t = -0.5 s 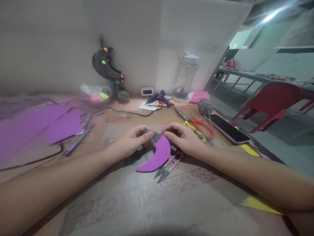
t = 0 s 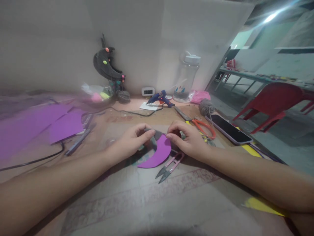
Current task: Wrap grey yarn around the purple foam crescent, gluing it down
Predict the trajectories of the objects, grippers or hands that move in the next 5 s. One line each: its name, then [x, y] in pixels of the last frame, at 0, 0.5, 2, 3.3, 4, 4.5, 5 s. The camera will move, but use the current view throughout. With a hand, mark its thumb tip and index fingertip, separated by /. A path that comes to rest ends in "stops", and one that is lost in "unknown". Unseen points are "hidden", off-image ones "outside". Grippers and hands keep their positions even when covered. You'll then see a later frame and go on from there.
purple foam crescent: [161, 154] [160, 151] [159, 151] [157, 146] stops
blue hot glue gun: [160, 99] [160, 99] [177, 94] [188, 133] stops
grey yarn strand: [167, 136] [173, 138] stops
left hand: [156, 131]/[153, 137] [155, 130]/[153, 135] [155, 130]/[153, 136] [152, 126]/[149, 131] stops
right hand: [166, 135]/[169, 137] [173, 132]/[171, 127] [172, 101]/[171, 105] [180, 138]/[182, 136] [180, 139]/[185, 140] [179, 138]/[183, 139] [179, 137]/[184, 138]

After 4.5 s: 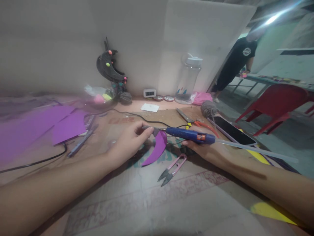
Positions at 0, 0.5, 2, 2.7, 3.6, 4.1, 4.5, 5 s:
purple foam crescent: [159, 149] [160, 148] [161, 157] [161, 156] [161, 153] [161, 158] [161, 162] [162, 164]
blue hot glue gun: [190, 136] [190, 134] [158, 100] stops
grey yarn strand: [176, 141] [176, 141] [176, 141] [176, 141] [171, 137] [170, 137] stops
left hand: [154, 129]/[152, 133] [153, 128]/[152, 133] [157, 133]/[153, 141] [158, 132]/[153, 139] [156, 131]/[154, 139] [160, 135]/[155, 142] [160, 138]/[156, 145] [161, 139]/[157, 146]
right hand: [181, 141]/[186, 142] [182, 139]/[187, 140] [160, 104]/[161, 102] [170, 101]/[170, 100] [170, 137]/[165, 131] [170, 135]/[170, 137] stops

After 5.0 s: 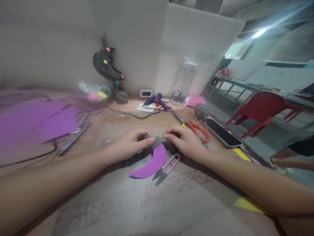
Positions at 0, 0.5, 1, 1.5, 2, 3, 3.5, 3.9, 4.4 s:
purple foam crescent: [156, 163] [156, 159] [156, 158] [156, 161] [156, 165] [161, 137] [161, 135] [163, 126] [164, 127]
left hand: [156, 139]/[152, 146] [155, 136]/[150, 143] [155, 136]/[150, 143] [156, 138]/[152, 144] [157, 142]/[154, 147] [149, 126]/[146, 123] [151, 128]/[149, 136] [148, 124]/[148, 130] [150, 126]/[150, 132]
right hand: [165, 135]/[165, 139] [167, 131]/[160, 128] [162, 140]/[159, 134] [162, 140]/[163, 144] [161, 140]/[163, 145] [166, 140]/[170, 140] [168, 142]/[165, 144] [169, 127]/[172, 128] [170, 127]/[173, 135]

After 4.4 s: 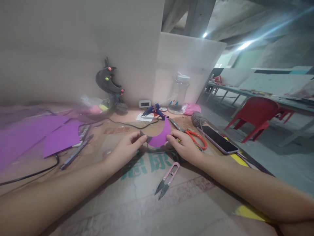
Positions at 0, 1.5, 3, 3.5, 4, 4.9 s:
blue hot glue gun: [154, 111] [155, 107] [163, 99] [184, 138] [175, 150] [174, 152]
left hand: [149, 137]/[148, 142] [148, 138]/[145, 145] [150, 139]/[146, 146] [144, 133]/[141, 142] [147, 135]/[141, 145] [147, 137]/[141, 146]
right hand: [167, 136]/[171, 144] [156, 113]/[158, 114] [158, 104]/[158, 106] [176, 145]/[174, 142] [168, 157]/[170, 153] [168, 157]/[172, 155]

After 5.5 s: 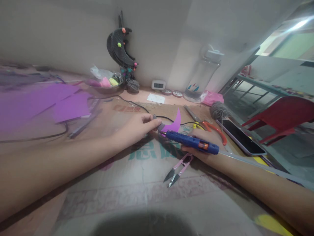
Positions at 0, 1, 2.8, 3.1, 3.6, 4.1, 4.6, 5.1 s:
purple foam crescent: [174, 125] [174, 125] [173, 127] [170, 130] [177, 126] [178, 129] [177, 127] [174, 109]
blue hot glue gun: [191, 142] [193, 142] hidden [197, 134] [215, 105] [170, 86] [167, 92] [166, 90]
grey yarn strand: [184, 140] [184, 140] [184, 140] [184, 140] [184, 140] [184, 140] [184, 140] [168, 131]
left hand: [162, 120]/[153, 129] [162, 121]/[154, 130] [163, 121]/[154, 130] [163, 121]/[155, 130] [162, 119]/[155, 129] [162, 121]/[156, 130] [162, 118]/[155, 127] [161, 117]/[160, 121]

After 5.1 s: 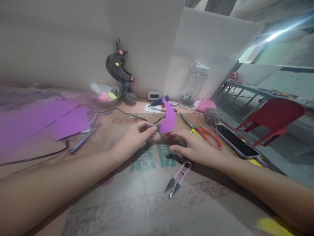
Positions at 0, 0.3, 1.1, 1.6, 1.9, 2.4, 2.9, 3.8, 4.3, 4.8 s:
purple foam crescent: [169, 119] [169, 122] [170, 132] [170, 134] [170, 135] [168, 117] [167, 117] [168, 130] [168, 143] [171, 142]
grey yarn strand: [166, 140] [158, 145] [169, 137] [169, 139] [167, 139] [166, 142] [161, 139] [162, 139] [164, 140] [168, 139]
left hand: [158, 128]/[157, 131] [158, 130]/[156, 133] [161, 135]/[157, 140] [161, 135]/[158, 140] [162, 137]/[158, 141] [157, 126]/[156, 131] [158, 128]/[156, 130] [161, 138]/[162, 133] [165, 148]/[165, 142] [166, 145]/[164, 142]
right hand: [170, 147]/[166, 139] [160, 154]/[160, 157] [178, 133]/[174, 133] [180, 134]/[177, 137] [176, 136]/[174, 137] [168, 147]/[172, 141] [165, 144]/[164, 145] [167, 145]/[167, 144] [167, 140]/[167, 139] [172, 137]/[171, 139]

